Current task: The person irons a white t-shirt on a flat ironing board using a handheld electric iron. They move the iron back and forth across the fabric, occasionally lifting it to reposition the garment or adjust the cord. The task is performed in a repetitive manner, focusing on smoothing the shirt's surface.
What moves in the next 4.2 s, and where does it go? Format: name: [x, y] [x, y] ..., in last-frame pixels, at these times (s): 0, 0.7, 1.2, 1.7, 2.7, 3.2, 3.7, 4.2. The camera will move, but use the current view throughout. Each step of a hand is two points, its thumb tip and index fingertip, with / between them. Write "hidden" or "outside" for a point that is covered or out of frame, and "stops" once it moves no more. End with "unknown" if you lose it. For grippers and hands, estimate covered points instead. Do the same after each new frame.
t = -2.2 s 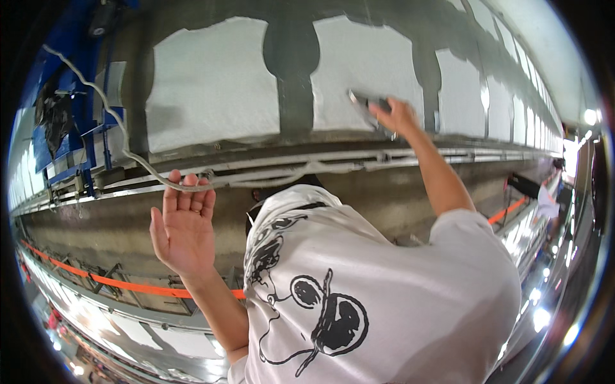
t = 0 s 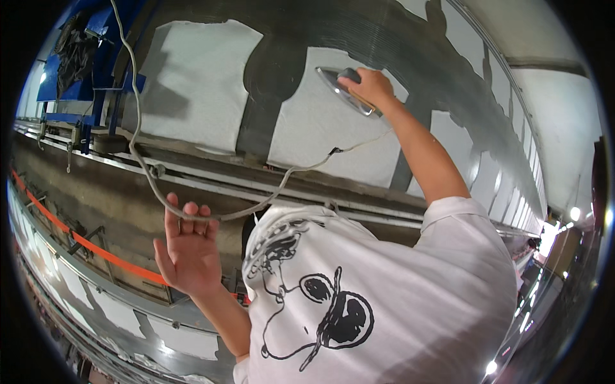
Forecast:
gray and silver electric iron: [348, 89] [331, 130] [308, 159] [233, 48] [188, 117] [202, 26] [175, 96] [137, 121]
gray braided power cord: [192, 218] [149, 210] [122, 214] [65, 233] [33, 195] [31, 156] [46, 169] [48, 172]
left hand: [153, 243]/[172, 196] [106, 236]/[125, 184] [91, 234]/[103, 195] [58, 232]/[63, 216] unknown
right hand: [342, 86]/[360, 85] [321, 130]/[340, 127] [300, 158]/[317, 148] [219, 41]/[244, 32] [182, 116]/[205, 105] [190, 14]/[215, 7] [165, 97]/[191, 88] [129, 120]/[148, 108]

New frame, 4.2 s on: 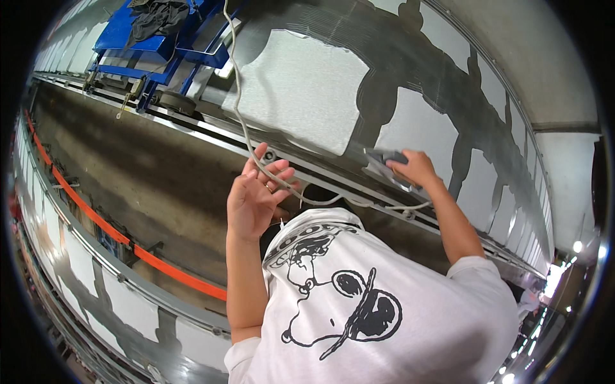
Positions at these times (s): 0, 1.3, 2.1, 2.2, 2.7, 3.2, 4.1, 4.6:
gray and silver electric iron: [389, 166] [306, 75] [301, 71] [289, 89] [332, 88] [257, 101] [220, 27] [204, 57]
gray braided power cord: [272, 177] [194, 124] [183, 114] [177, 117] [167, 97] [114, 120] [101, 97] [87, 98]
left hand: [248, 172]/[265, 147] [171, 124]/[194, 115] [158, 115]/[181, 105] [153, 116]/[176, 106] [140, 95]/[166, 84] [88, 125]/[110, 106] [86, 104]/[105, 93] [74, 98]/[92, 87]
right hand: [387, 163]/[401, 159] [301, 72]/[320, 73] [291, 68]/[310, 70] [280, 91]/[299, 93] [324, 83]/[341, 90] [251, 98]/[273, 96] [213, 20]/[231, 18] [196, 58]/[217, 54]

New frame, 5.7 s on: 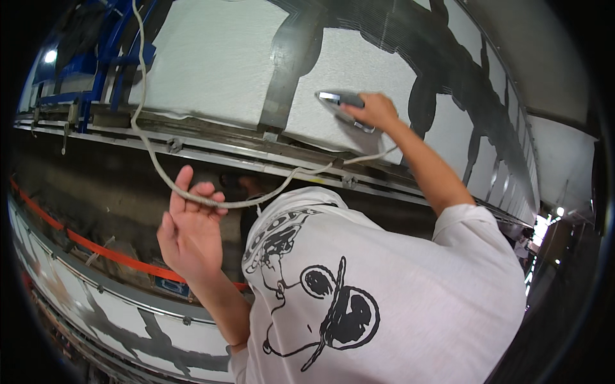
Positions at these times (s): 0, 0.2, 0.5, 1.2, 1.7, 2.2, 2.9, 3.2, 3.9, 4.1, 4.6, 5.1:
gray and silver electric iron: [346, 108] [339, 142] [280, 76] [237, 6] [240, 13] [218, 109] [193, 71] [159, 96] [139, 18] [146, 16] [149, 16] [146, 24]
gray braided power cord: [198, 199] [152, 203] [119, 202] [91, 148] [76, 143] [71, 150] [55, 166] [42, 171] [30, 152] [31, 134] [36, 122] [34, 123]
left hand: [158, 217]/[186, 169] [117, 218]/[147, 173] [93, 215]/[116, 175] [69, 156]/[99, 133] [53, 147]/[83, 123] [50, 150]/[75, 128] [37, 179]/[53, 152] [29, 185]/[41, 158] [20, 164]/[34, 145] unknown
right hand: [344, 108]/[361, 106] [335, 142]/[352, 136] [273, 70]/[301, 67] outside [229, 7]/[256, 5] [207, 117]/[234, 110] [184, 70]/[212, 66] [151, 93]/[174, 84] [128, 14]/[150, 2] [136, 9]/outside [139, 10]/[161, 0] [136, 23]/[158, 14]

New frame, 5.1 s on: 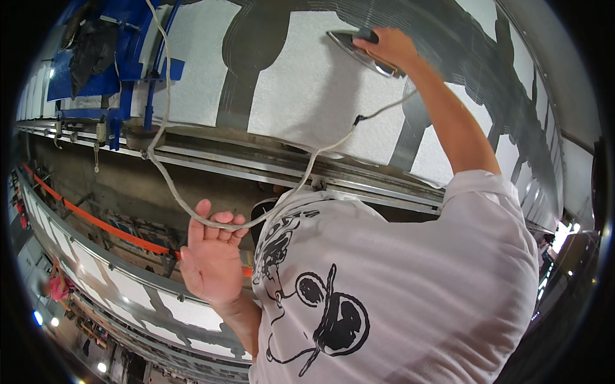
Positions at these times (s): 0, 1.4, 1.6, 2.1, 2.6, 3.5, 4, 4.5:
gray and silver electric iron: [363, 51] [282, 118] [235, 74] [210, 15] [209, 10] [188, 121] [186, 27] [139, 122]
gray braided power cord: [217, 226] [118, 227] [101, 224] [92, 193] [93, 180] [87, 188] [76, 188] [57, 179]
left hand: [176, 253]/[203, 203] [100, 243]/[109, 214] [86, 239]/[94, 210] [79, 212]/[91, 184] [76, 197]/[92, 171] [73, 203]/[82, 174] [61, 202]/[74, 175] [42, 188]/[55, 164]
right hand: [353, 44]/[374, 41] [274, 116]/[302, 105] [222, 68]/[252, 56] [196, 7]/outside [193, 2]/outside [177, 129]/[203, 114] [168, 24]/[195, 14] [134, 124]/[150, 111]

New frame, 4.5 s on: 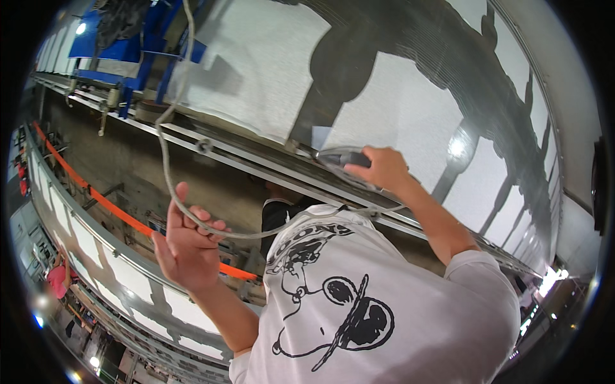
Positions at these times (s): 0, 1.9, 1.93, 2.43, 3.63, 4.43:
gray and silver electric iron: [348, 166] [287, 35] [282, 44] [243, 66] [166, 51] outside
gray braided power cord: [200, 224] [109, 150] [109, 148] [96, 152] [59, 144] [54, 106]
left hand: [146, 234]/[179, 186] [85, 159]/[115, 131] [83, 160]/[113, 131] [71, 164]/[94, 137] [48, 155]/[61, 133] [41, 117]/[58, 100]
right hand: [346, 168]/[364, 159] [275, 28]/[306, 28] [272, 40]/[303, 39] [236, 66]/[267, 62] [157, 46]/[181, 37] outside

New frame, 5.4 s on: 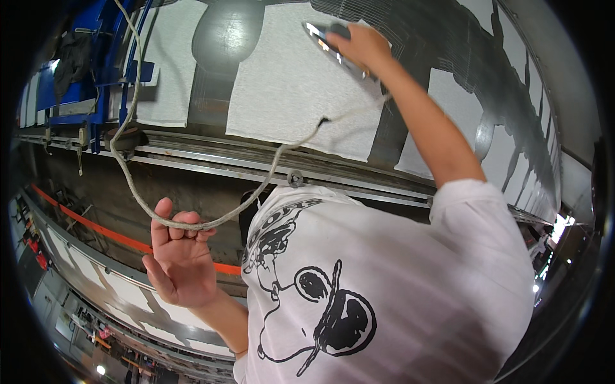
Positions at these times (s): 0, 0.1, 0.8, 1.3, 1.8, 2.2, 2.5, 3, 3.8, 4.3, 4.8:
gray and silver electric iron: [337, 48] [330, 84] [315, 36] [242, 106] [178, 27] [187, 8] [186, 8] [178, 46] [171, 19] [136, 121] [108, 57]
gray braided power cord: [182, 226] [175, 229] [150, 231] [94, 221] [71, 208] [67, 180] [66, 176] [60, 188] [55, 194] [45, 198] [40, 184]
left hand: [138, 262]/[162, 201] [135, 265]/[156, 205] [121, 263]/[136, 212] [76, 243]/[87, 202] [58, 230]/[70, 194] [52, 204]/[69, 170] [52, 199]/[65, 168] [46, 210]/[60, 175] [44, 216]/[53, 185] [36, 217]/[43, 188] [34, 199]/[41, 176]
right hand: [329, 40]/[349, 40] [325, 84]/[345, 82] [305, 24]/[328, 26] [233, 103]/[262, 94] [165, 21]/[190, 8] [171, 3]/outside [173, 2]/outside [167, 48]/[194, 36] [154, 13]/[180, 4] [130, 119]/[146, 105] [99, 56]/[114, 42]

